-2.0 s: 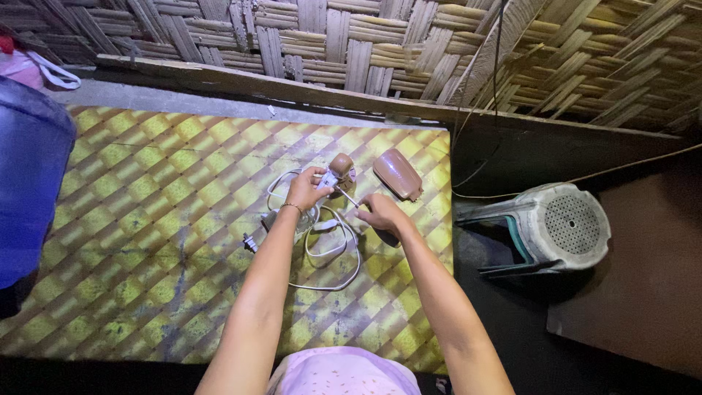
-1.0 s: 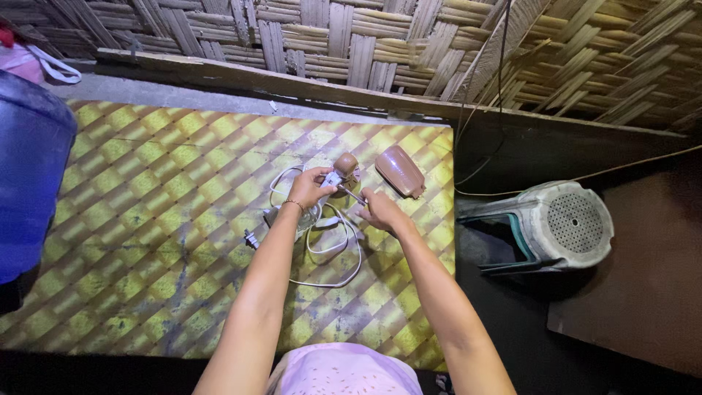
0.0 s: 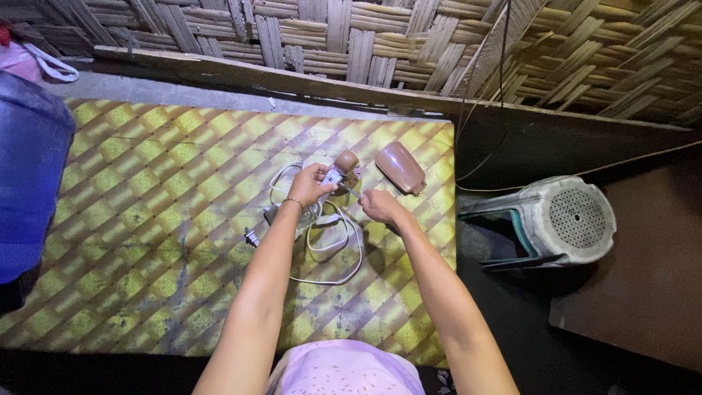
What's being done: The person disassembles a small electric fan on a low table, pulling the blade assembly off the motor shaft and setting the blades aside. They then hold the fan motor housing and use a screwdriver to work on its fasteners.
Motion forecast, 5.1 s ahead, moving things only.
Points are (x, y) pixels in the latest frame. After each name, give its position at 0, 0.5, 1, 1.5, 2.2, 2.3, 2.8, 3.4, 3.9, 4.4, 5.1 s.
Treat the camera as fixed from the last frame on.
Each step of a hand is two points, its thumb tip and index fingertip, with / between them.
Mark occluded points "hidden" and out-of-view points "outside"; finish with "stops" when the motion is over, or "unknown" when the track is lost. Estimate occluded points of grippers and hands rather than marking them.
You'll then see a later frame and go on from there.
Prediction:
right hand: (357, 195)/(357, 200) (354, 211)/(362, 201) (356, 198)/(353, 206) (355, 202)/(359, 203) (356, 198)/(363, 192) (352, 196)/(359, 192) (351, 198)/(358, 199) (350, 191)/(353, 197) stops

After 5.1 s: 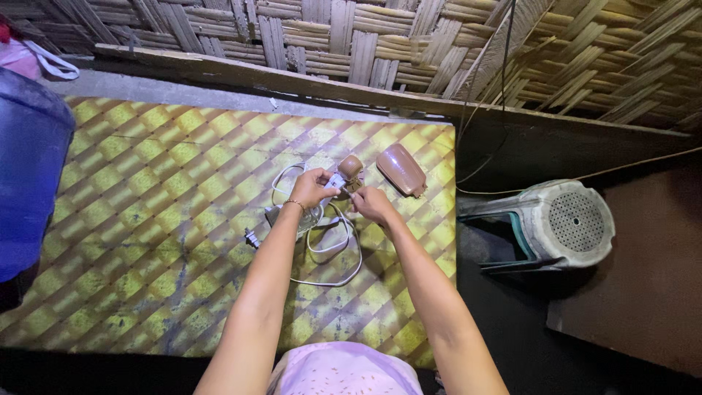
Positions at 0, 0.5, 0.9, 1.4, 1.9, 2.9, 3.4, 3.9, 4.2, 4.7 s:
screwdriver with black and yellow handle: (370, 212) (372, 212) (374, 210) (376, 211) (356, 223) stops
right hand: (348, 192)/(350, 203) (346, 196)/(351, 195) (348, 191)/(352, 196) (348, 192)/(353, 191) (336, 181)/(337, 194) stops

